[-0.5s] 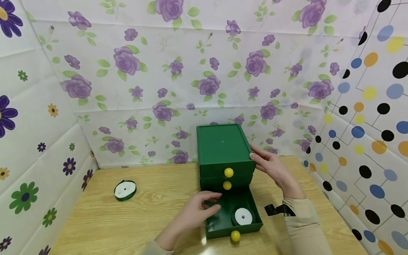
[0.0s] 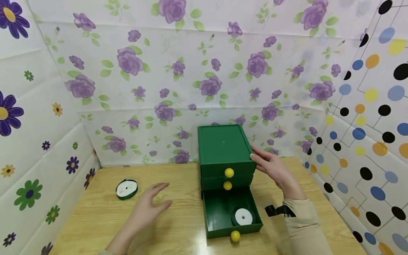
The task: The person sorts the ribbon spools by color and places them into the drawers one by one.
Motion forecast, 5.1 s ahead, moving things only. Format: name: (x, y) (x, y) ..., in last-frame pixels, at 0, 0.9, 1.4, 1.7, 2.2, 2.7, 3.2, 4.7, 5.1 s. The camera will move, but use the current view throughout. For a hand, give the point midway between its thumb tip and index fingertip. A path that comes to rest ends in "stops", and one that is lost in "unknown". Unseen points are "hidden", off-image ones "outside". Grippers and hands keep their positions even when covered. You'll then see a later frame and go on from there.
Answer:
green ribbon spool with white sides: (127, 189) (127, 189) (130, 186) (130, 187) (130, 188) (130, 188) (142, 188) (224, 208) (223, 217)
left hand: (170, 189) (130, 183) (132, 183) (130, 184) (130, 184) (129, 185) (143, 184) (222, 207) (220, 214)

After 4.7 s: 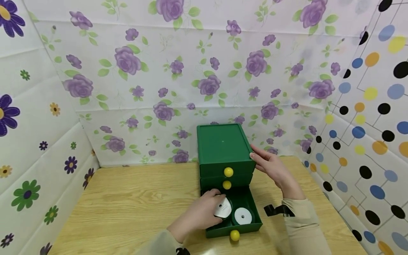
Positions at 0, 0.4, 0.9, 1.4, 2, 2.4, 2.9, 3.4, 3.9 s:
green ribbon spool with white sides: (222, 208) (222, 217) (220, 214) (220, 214) (220, 214) (220, 214) (220, 214) hidden hidden
green drawer with yellow knob: (233, 220) (233, 220) (233, 220) (233, 220) (233, 219) (231, 210) (227, 198) (226, 194) (225, 193)
left hand: (221, 206) (219, 214) (230, 209) (233, 249) (233, 235) (231, 222) (226, 205) (224, 196) (220, 197)

